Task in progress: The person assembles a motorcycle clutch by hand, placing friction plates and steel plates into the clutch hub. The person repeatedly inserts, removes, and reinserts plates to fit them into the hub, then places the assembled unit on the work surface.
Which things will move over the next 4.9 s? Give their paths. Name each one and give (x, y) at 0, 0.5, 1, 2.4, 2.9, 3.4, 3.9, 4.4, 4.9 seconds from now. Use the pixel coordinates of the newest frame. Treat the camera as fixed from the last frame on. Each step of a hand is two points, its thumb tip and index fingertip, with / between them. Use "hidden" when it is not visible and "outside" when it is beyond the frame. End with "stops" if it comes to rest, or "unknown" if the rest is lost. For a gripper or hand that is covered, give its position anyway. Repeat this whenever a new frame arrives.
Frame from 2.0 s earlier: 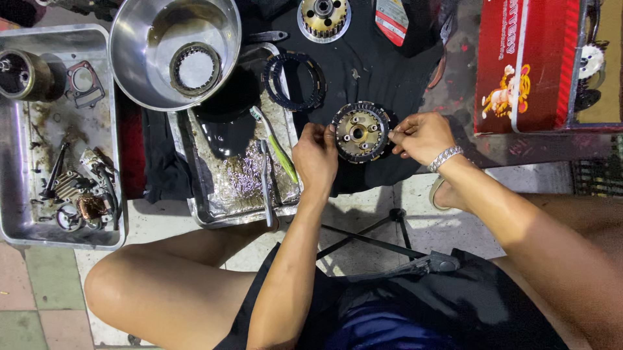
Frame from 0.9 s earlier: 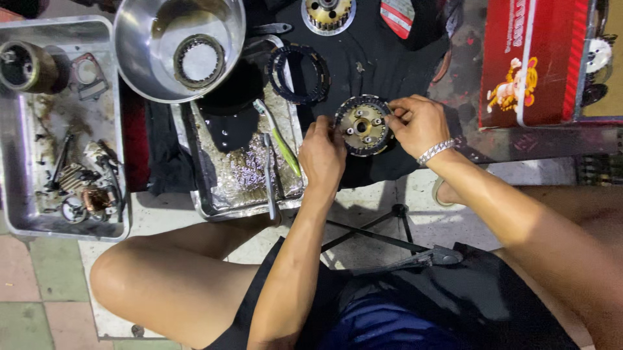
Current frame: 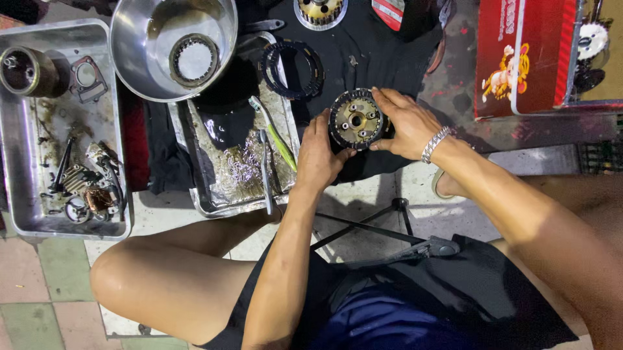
round metal clutch hub assembly: (357, 121) (360, 125) (358, 121) (365, 124) (374, 122) (385, 128) (371, 121) (368, 125) (374, 124)
black tabbed friction plate: (356, 121) (359, 125) (357, 121) (365, 124) (372, 121) hidden hidden hidden hidden
left hand: (355, 153)/(327, 109) (335, 144)/(332, 113) (333, 144)/(332, 104) (357, 157)/(351, 86) (360, 158)/(364, 86) (379, 166)/(354, 81) (368, 170)/(344, 86) (366, 171)/(343, 90) (359, 166)/(344, 99)
right hand: (375, 150)/(375, 87) (384, 149)/(375, 94) (381, 146)/(377, 87) (380, 151)/(368, 81) (380, 149)/(385, 63) (393, 161)/(393, 77) (377, 165)/(372, 81) (379, 163)/(367, 87) (393, 164)/(374, 82)

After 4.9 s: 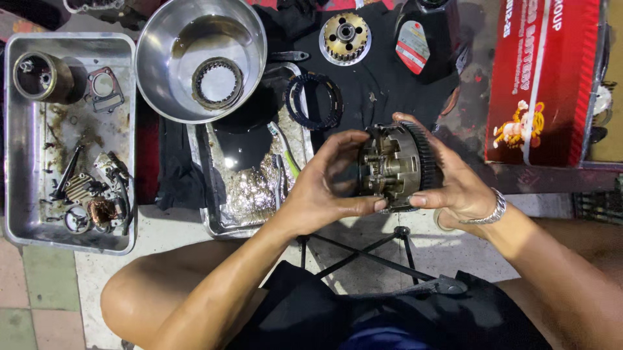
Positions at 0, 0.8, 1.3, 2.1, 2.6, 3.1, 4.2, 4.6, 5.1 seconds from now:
round metal clutch hub assembly: (397, 165) (392, 162) (386, 167) (368, 169) (375, 168) (380, 169) (385, 177) (385, 179) (376, 178)
black tabbed friction plate: hidden hidden hidden (368, 171) (375, 169) (380, 170) (385, 182) (386, 183) (377, 183)
left hand: (379, 205)/(365, 134) (382, 200)/(361, 128) (380, 201)/(356, 136) (339, 154)/(328, 133) (342, 155)/(341, 146) (345, 173)/(343, 149) (362, 180)/(353, 149) (367, 196)/(349, 152) (358, 184)/(344, 158)
right hand: (414, 206)/(396, 120) (400, 207)/(396, 119) (395, 213)/(391, 123) (401, 184)/(389, 151) (407, 184)/(392, 154) (408, 178)/(391, 152) (395, 173)/(392, 149) (405, 161)/(396, 149) (404, 168)/(396, 152)

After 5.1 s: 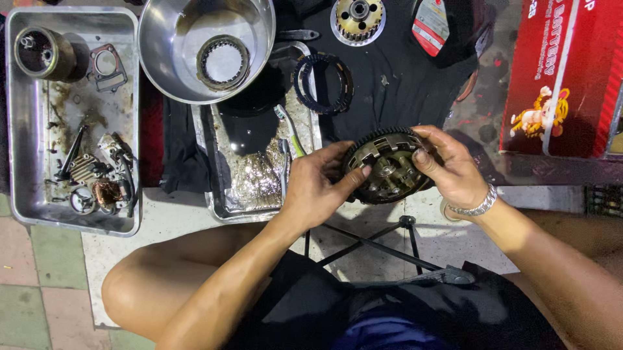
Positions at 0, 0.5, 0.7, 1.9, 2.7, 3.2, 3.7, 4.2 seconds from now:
round metal clutch hub assembly: (388, 166) (384, 159) (386, 155) (389, 139) stops
black tabbed friction plate: (389, 171) (384, 160) (386, 155) (389, 139) (388, 144) stops
toothed steel clutch plate: (223, 62) (223, 62) (223, 62) hidden (218, 55) (216, 60) (338, 98) (386, 153)
left hand: (367, 173)/(352, 145) (356, 177)/(345, 135) (358, 177)/(342, 129) (368, 154)/(353, 119) (229, 65)/(222, 58) (199, 45)/(192, 41) (296, 95)/(300, 96) (360, 175)/(352, 145)
right hand: (415, 156)/(406, 139) (411, 156)/(397, 142) (411, 151)/(397, 138) (409, 147)/(403, 131) (414, 137)/(433, 93) (414, 143)/(429, 96) (422, 122)/(410, 110) (410, 161)/(407, 157)

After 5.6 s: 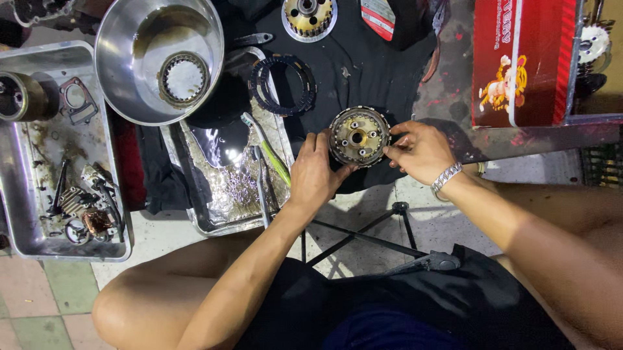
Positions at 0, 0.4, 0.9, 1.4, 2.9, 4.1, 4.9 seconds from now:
left hand: (354, 169)/(327, 131) (354, 168)/(334, 136) (355, 163)/(332, 130) (355, 166)/(332, 133) (353, 166)/(331, 130) (337, 174)/(336, 140) (336, 173)/(337, 141)
right hand: (386, 150)/(391, 136) (383, 151)/(383, 124) (382, 163)/(383, 139) (383, 161)/(387, 126) (376, 167)/(382, 126) (386, 175)/(379, 140) (386, 174)/(378, 139)

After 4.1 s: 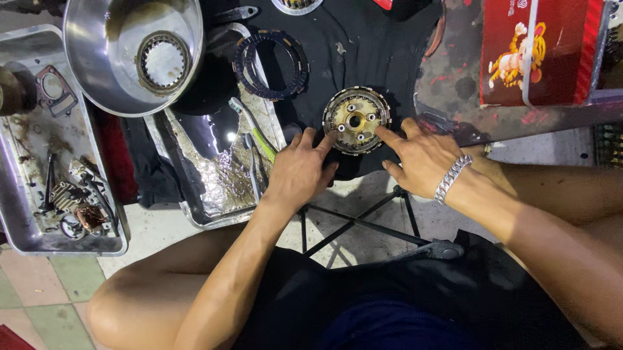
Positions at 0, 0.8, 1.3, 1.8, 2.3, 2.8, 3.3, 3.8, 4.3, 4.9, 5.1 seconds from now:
black tabbed friction plate: (271, 65) (271, 65) (275, 69) (293, 82) (345, 113) (357, 116) (359, 128) stops
left hand: (334, 166)/(333, 130) (333, 165)/(334, 130) (244, 85)/(233, 82) (256, 104)/(257, 104) (308, 135)/(309, 130) (313, 138)/(319, 128) (354, 172)/(319, 118) (356, 167)/(320, 122) (350, 162)/(322, 125) stops
right hand: (387, 166)/(378, 128) (386, 164)/(378, 126) (377, 153)/(376, 122) (378, 125)/(380, 109) (390, 124)/(384, 118) (402, 123)/(392, 122) (397, 133)/(392, 131) (376, 134)/(385, 91) (378, 162)/(375, 90) stops

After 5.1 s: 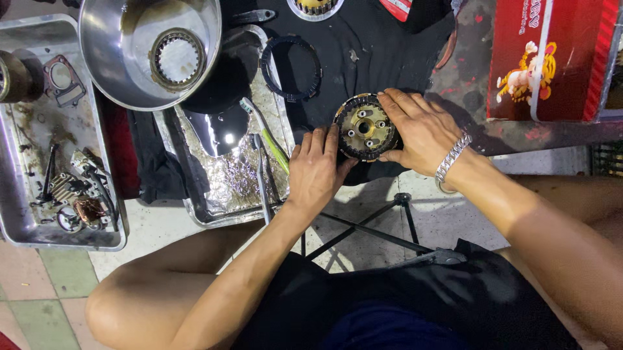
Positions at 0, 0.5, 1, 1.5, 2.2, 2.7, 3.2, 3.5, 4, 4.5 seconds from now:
left hand: (354, 160)/(333, 124) (345, 162)/(329, 121) (343, 160)/(331, 127) (343, 160)/(330, 125) (346, 159)/(331, 122) (341, 154)/(328, 110) (343, 146)/(330, 126) (341, 143)/(331, 124) (334, 141)/(332, 128) (333, 141)/(331, 128)
right hand: (384, 160)/(384, 93) (384, 160)/(384, 94) (385, 159)/(382, 91) (384, 159)/(383, 91) (382, 162)/(388, 94) (371, 165)/(394, 100) (374, 165)/(380, 86) (372, 164)/(378, 86) (374, 161)/(381, 87) (370, 162)/(384, 85)

